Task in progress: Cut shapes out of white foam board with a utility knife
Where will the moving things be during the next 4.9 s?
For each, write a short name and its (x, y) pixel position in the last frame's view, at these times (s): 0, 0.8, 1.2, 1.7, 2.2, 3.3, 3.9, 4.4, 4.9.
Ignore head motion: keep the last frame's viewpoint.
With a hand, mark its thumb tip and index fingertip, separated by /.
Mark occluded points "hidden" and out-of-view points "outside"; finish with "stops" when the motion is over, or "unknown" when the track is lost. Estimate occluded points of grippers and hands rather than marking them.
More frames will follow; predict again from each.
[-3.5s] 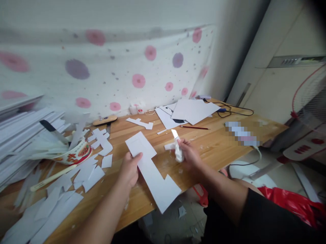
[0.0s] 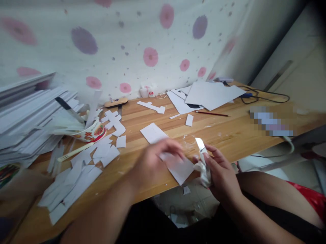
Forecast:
notched white foam board piece: (166, 153) (176, 171) (175, 167) (175, 168) (174, 168) (174, 168) (173, 168) (172, 168) hidden
utility knife blade with white wrapped handle: (204, 160) (199, 162) (181, 151) (180, 151) (179, 152) (179, 153) (179, 153) (181, 155) (185, 159)
left hand: (171, 152)/(170, 152) (155, 145)/(154, 136) (159, 153)/(166, 155) (159, 154)/(165, 156) (158, 155)/(164, 156) (160, 155)/(167, 155) stops
right hand: (203, 153)/(202, 145) (200, 163)/(195, 153) (185, 152)/(176, 147) (185, 152)/(175, 147) (186, 155)/(176, 149) (185, 155)/(173, 145) (183, 153)/(172, 148) (184, 157)/(175, 148) (190, 162)/(179, 152)

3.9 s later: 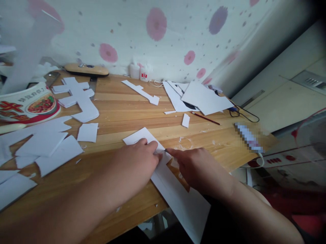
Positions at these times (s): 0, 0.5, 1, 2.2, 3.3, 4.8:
notched white foam board piece: (166, 182) (166, 182) hidden (167, 161) (157, 176) (161, 175)
utility knife blade with white wrapped handle: (175, 161) (178, 165) (183, 170) (212, 162) (183, 161) (190, 155)
right hand: (182, 162)/(167, 153) (182, 168)/(170, 154) (189, 176)/(175, 160) (220, 161)/(212, 141) (186, 164)/(188, 167) (191, 159)/(196, 160)

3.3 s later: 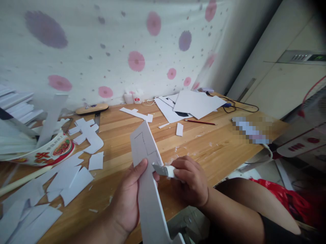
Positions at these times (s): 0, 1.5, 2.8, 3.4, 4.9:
notched white foam board piece: (149, 190) (149, 188) (150, 188) (150, 190) (141, 199)
utility knife blade with white wrapped handle: (169, 171) (173, 166) (173, 152) (172, 146) (174, 172)
left hand: (150, 158)/(149, 164) (155, 163)/(155, 170) (155, 169)/(154, 170) (156, 167)/(155, 169) (156, 180)/(160, 165)
right hand: (174, 174)/(171, 177) (177, 169)/(174, 169) (178, 150)/(174, 152) (174, 146)/(172, 149) (178, 173)/(171, 171)

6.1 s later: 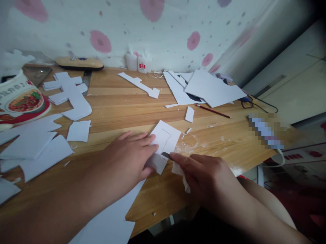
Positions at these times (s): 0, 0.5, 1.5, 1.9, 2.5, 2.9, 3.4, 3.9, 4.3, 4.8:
notched white foam board piece: (133, 188) (133, 189) (127, 189) (129, 189) (143, 159) (155, 181) (155, 161) (153, 159) stops
utility knife blade with white wrapped handle: (177, 165) (176, 166) (181, 171) (184, 173) (202, 162) (212, 188) (180, 179) (175, 179) (169, 178) (172, 181)
left hand: (151, 166)/(158, 150) (153, 166)/(157, 153) (150, 164)/(157, 148) (151, 167)/(155, 146) (149, 160)/(162, 128) (142, 177)/(176, 158) (148, 159)/(158, 150) (149, 167)/(160, 149) (149, 172)/(160, 149) (149, 172)/(160, 149)
right hand: (187, 168)/(170, 156) (185, 172)/(168, 158) (192, 177)/(174, 164) (195, 180)/(176, 164) (205, 165)/(195, 148) (223, 186)/(202, 179) (193, 186)/(174, 174) (190, 190)/(170, 176) (189, 194)/(167, 177) (191, 196)/(167, 179)

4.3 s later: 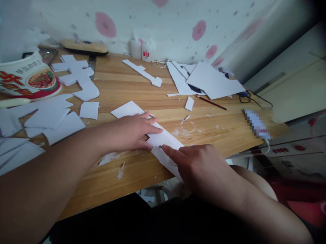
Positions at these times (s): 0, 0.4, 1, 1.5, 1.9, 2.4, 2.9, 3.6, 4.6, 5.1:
notched white foam board piece: (154, 138) (155, 137) (154, 138) (154, 137) (154, 137) (155, 136) (153, 137) (152, 135) (163, 117) (165, 120)
utility knife blade with white wrapped handle: (168, 152) (170, 153) (178, 160) (183, 164) (190, 170) (194, 177) (194, 179) (215, 191) (212, 137) (214, 131)
right hand: (183, 164)/(166, 151) (185, 165)/(166, 153) (194, 173)/(173, 158) (201, 179)/(179, 162) (206, 187)/(185, 167) (213, 191)/(187, 170) (213, 195)/(189, 172) (230, 204)/(206, 182) (209, 120)/(196, 122) (208, 112)/(197, 117)

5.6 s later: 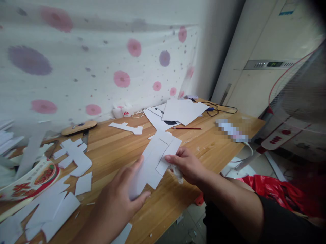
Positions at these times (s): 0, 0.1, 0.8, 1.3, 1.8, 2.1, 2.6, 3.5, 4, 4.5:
notched white foam board piece: (143, 176) (142, 177) (140, 183) (143, 182) (147, 186) (146, 184) (146, 179) (139, 179) (140, 182) (141, 183)
utility knife blade with white wrapped handle: (177, 171) (177, 172) (175, 175) (177, 176) (181, 143) (183, 139) (179, 139) (183, 146) (168, 152) (170, 152)
white foam board offcut strip: hidden hidden hidden hidden (176, 155) (173, 160) (167, 161) (179, 173) stops
left hand: (143, 185)/(142, 157) (142, 184)/(143, 157) (139, 189)/(146, 159) (136, 190)/(146, 160) (138, 201)/(151, 167) (137, 194)/(148, 166) (139, 185)/(145, 164) (145, 183)/(142, 159) (146, 189)/(148, 198) (146, 193)/(147, 199)
right hand: (165, 158)/(164, 161) (163, 157)/(161, 160) (163, 167)/(163, 170) (163, 168)/(160, 166) (178, 153)/(178, 149) (176, 154)/(174, 143) (168, 152)/(174, 149) (182, 148)/(187, 141) (175, 156)/(173, 161) (178, 152)/(176, 159)

